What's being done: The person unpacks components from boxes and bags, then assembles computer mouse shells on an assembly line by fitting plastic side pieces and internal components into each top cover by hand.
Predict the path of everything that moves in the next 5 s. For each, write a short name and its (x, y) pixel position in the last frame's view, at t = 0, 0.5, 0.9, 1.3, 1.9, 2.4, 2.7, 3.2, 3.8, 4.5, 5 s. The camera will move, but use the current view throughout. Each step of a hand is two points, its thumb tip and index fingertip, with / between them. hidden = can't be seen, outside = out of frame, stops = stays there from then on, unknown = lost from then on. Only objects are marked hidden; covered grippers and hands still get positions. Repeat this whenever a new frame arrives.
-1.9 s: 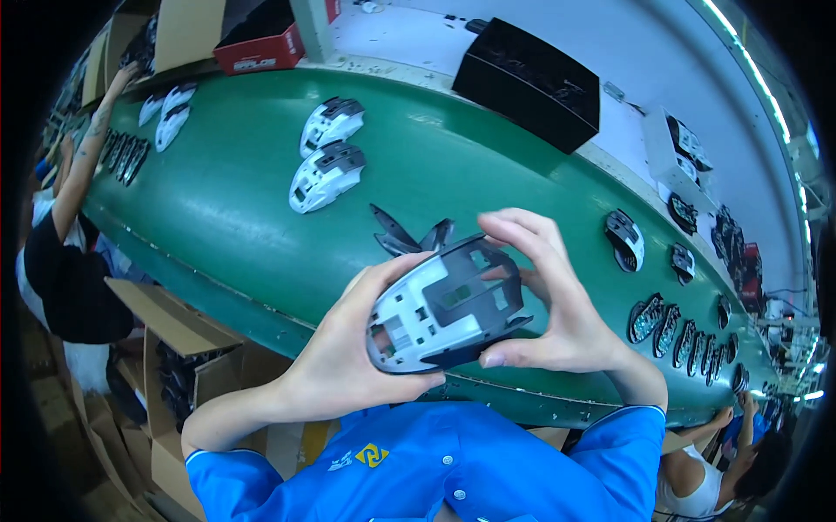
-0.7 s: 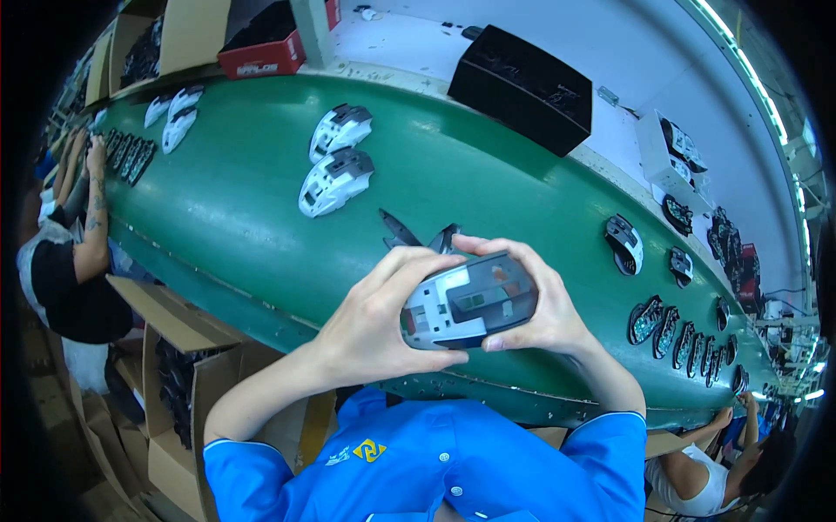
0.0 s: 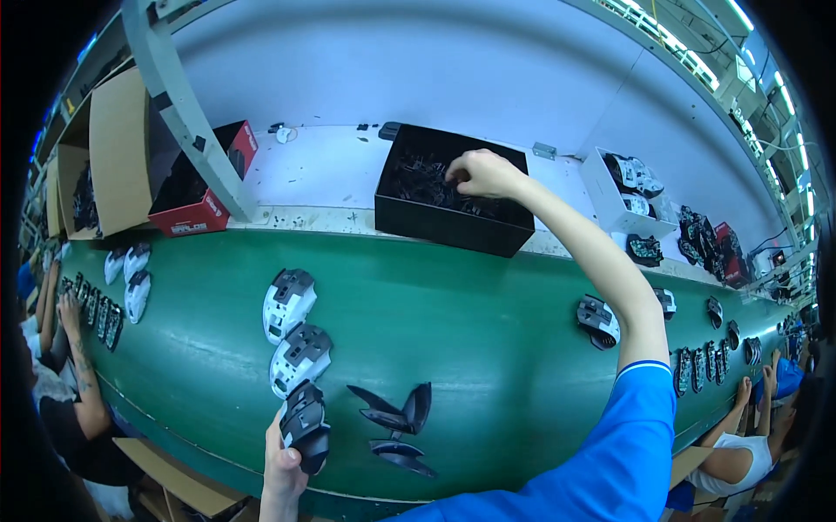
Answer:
white and grey mouse top shell: (304, 424) (308, 406) (297, 410) (298, 400) (315, 401) (331, 403) (304, 398) (343, 463) (340, 470) (343, 481) (336, 480)
black box of small parts: (453, 191) (446, 190) (462, 202) (466, 211) (438, 203) stops
small black plastic insert: hidden hidden hidden hidden (445, 161) (425, 198) (398, 284) (354, 463) (340, 467) (357, 463) (342, 463)
left hand: (292, 449)/(312, 409) (291, 427)/(317, 397) (277, 428)/(306, 399) (275, 418)/(311, 396) (278, 400)/(329, 379) (295, 397)/(343, 380) (265, 385)/(317, 374) (338, 490)/(349, 417) (366, 492)/(319, 431) (354, 475)/(328, 428) (341, 467)/(326, 429)
right hand: (457, 187)/(452, 176) (433, 208)/(439, 188) (467, 247)/(466, 232) (426, 225)/(434, 218) (455, 166)/(455, 163) (429, 204)/(439, 203) (417, 292)/(417, 282) (371, 469)/(368, 456) (351, 479)/(358, 473) (366, 476)/(376, 481) (371, 469)/(367, 472)

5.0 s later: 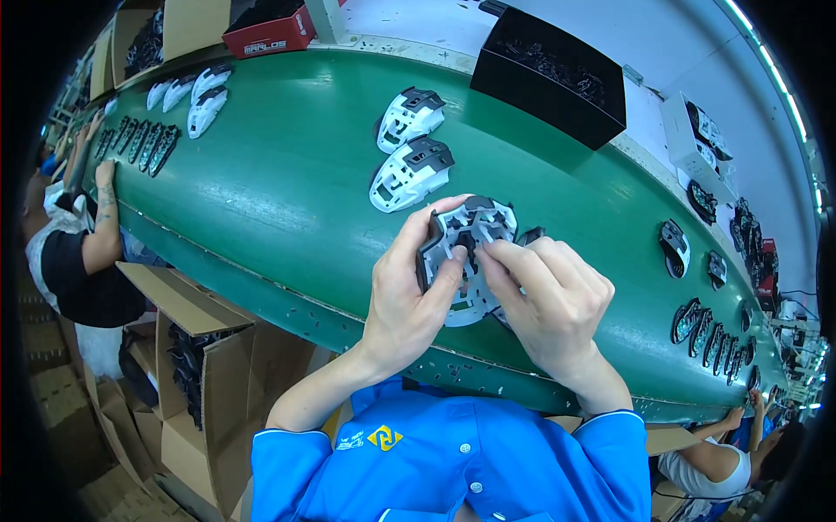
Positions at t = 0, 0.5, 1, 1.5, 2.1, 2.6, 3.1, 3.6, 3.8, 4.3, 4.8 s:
white and grey mouse top shell: (465, 254) (462, 255) (475, 264) (605, 211) (615, 201) stops
white and grey mouse top shell: (411, 174) (411, 174) (411, 174) (411, 174) (386, 152) (419, 248) (419, 277) (413, 286) (411, 289) (428, 299) (419, 279)
curved black plastic side piece: (530, 236) (530, 236) (530, 236) (530, 236) (511, 264) (483, 301) (441, 320) (430, 331) (430, 336) (434, 348) (431, 320)
left hand: (459, 252)/(459, 202) (451, 253)/(447, 201) (450, 287)/(435, 210) (340, 220)/(309, 143) (404, 186)/(362, 130) (411, 315)/(413, 221) (414, 358)/(400, 207) (406, 358)/(389, 232) (402, 361)/(392, 239) (408, 366)/(408, 246) (401, 345)/(397, 243)
right hand: (494, 258)/(501, 252) (473, 267)/(503, 193) (468, 281)/(508, 216) (608, 222)/(600, 192) (486, 278)/(484, 248) (509, 299)/(497, 275) (459, 323)/(454, 290) (445, 327)/(459, 256) (449, 330)/(455, 258) (445, 368)/(426, 208) (446, 329)/(427, 215)

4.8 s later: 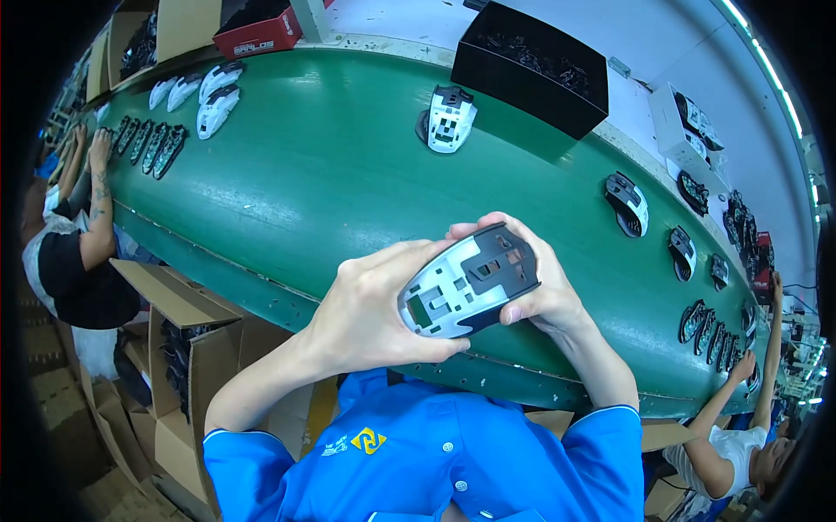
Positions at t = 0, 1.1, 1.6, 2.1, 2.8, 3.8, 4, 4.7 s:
white and grey mouse top shell: (468, 281) (326, 192) (368, 184) (413, 264) (417, 251) (386, 231) (388, 235) (404, 252)
curved black plastic side piece: (481, 318) (319, 234) hidden hidden hidden hidden hidden hidden
small black plastic insert: hidden hidden (451, 146) (421, 250) (418, 238) (388, 218) (390, 222) (402, 239)
left hand: (452, 344)/(447, 247) (301, 214)/(337, 187) (323, 171)/(393, 188) (400, 263)/(433, 243) (408, 247)/(417, 212) (377, 220)/(374, 188) (380, 225)/(377, 192) (382, 273)/(375, 201)
right hand: (502, 326)/(470, 219) (521, 63)/(524, 56) (482, 146)/(480, 128) (463, 280)/(435, 268) (425, 250)/(436, 183) (401, 253)/(413, 151) (402, 257)/(436, 154) (409, 265)/(440, 183)

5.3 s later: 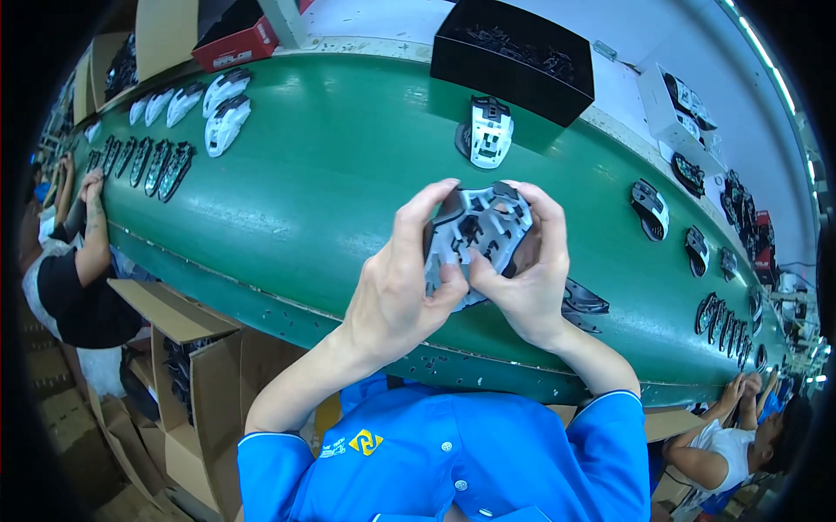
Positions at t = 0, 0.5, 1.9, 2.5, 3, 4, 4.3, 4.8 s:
white and grey mouse top shell: (477, 240) (463, 224) (588, 219) stops
white and grey mouse top shell: (487, 132) (487, 132) (476, 107) (412, 210) (401, 240) (390, 244) (395, 245) (387, 244)
curved black plastic side piece: hidden hidden (477, 275) (514, 241) (446, 285) (423, 281) stops
small black plastic insert: (468, 230) (457, 216) hidden hidden hidden hidden hidden hidden
left hand: (449, 262)/(441, 182) (440, 243)/(425, 158) (479, 129)/(457, 107) (413, 276)/(379, 177) (415, 339)/(354, 174) (399, 324)/(357, 201) (403, 326)/(364, 189) (392, 324)/(357, 195)
right hand: (468, 254)/(508, 182) (464, 243)/(497, 167) (487, 299)/(487, 275) (529, 218)/(483, 183) (489, 260)/(485, 238) (463, 265)/(477, 225) (464, 277)/(475, 246) (463, 279)/(467, 227)

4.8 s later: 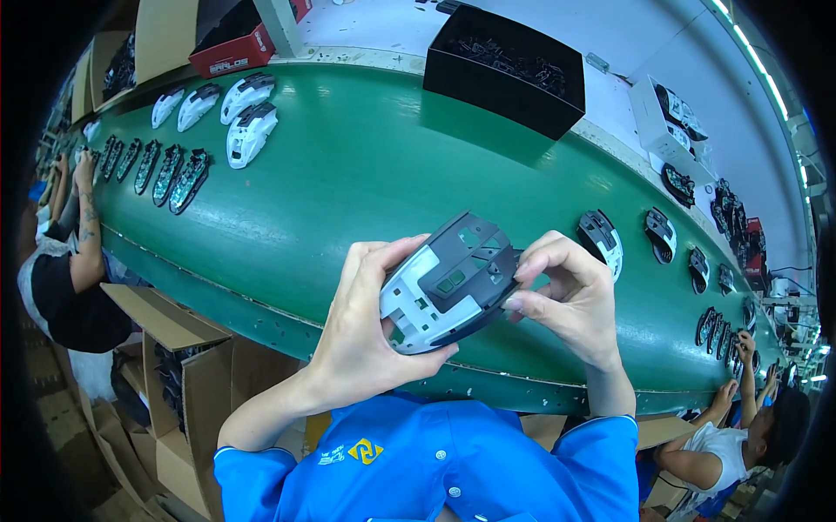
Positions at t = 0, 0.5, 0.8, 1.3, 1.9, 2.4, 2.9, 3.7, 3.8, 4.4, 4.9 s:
white and grey mouse top shell: (448, 283) (454, 290) (442, 274) (338, 228) (323, 213) (319, 212) (369, 273) (386, 298) (386, 291) (372, 269) (362, 250)
curved black plastic side piece: (478, 320) (474, 336) (452, 311) (342, 257) (325, 244) (308, 218) hidden hidden hidden hidden hidden
small black plastic insert: hidden hidden hidden hidden hidden (472, 49) (378, 283) (386, 283) (391, 275) (380, 257) (367, 237)
left hand: (445, 348)/(420, 237) (443, 349)/(433, 248) (438, 339)/(424, 239) (319, 232)/(350, 213) (303, 219)/(324, 209) (284, 197)/(335, 203) (349, 246)/(410, 272) (388, 299)/(401, 257) (390, 289)/(401, 249) (372, 264)/(382, 228) (353, 244)/(358, 204)
right hand: (508, 311)/(514, 269) (492, 341)/(450, 221) (472, 309)/(445, 215) (542, 67)/(537, 58) (504, 78)/(499, 68) (477, 34)/(474, 40) (425, 286)/(421, 271) (441, 311)/(413, 284) (446, 315)/(409, 285) (417, 274)/(381, 185) (393, 287)/(419, 161)

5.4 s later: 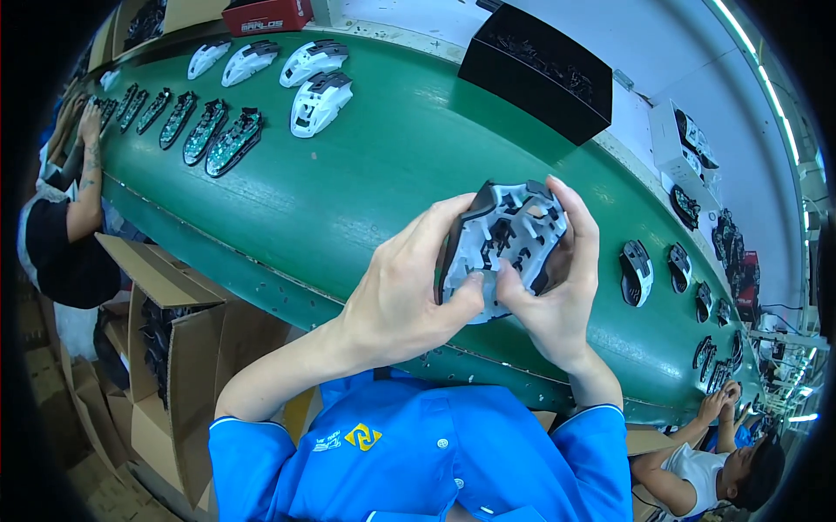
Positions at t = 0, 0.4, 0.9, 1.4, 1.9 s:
white and grey mouse top shell: (503, 248) (496, 252) (494, 240) (559, 217) (578, 176)
left hand: (472, 279)/(471, 204) (464, 275)/(464, 201) (464, 262)/(460, 186) (387, 192)/(354, 98) (339, 120)/(296, 90)
right hand: (497, 264)/(548, 182) (486, 266)/(534, 189) (484, 258)/(530, 183) (563, 228)/(540, 154) (587, 304)/(577, 263)

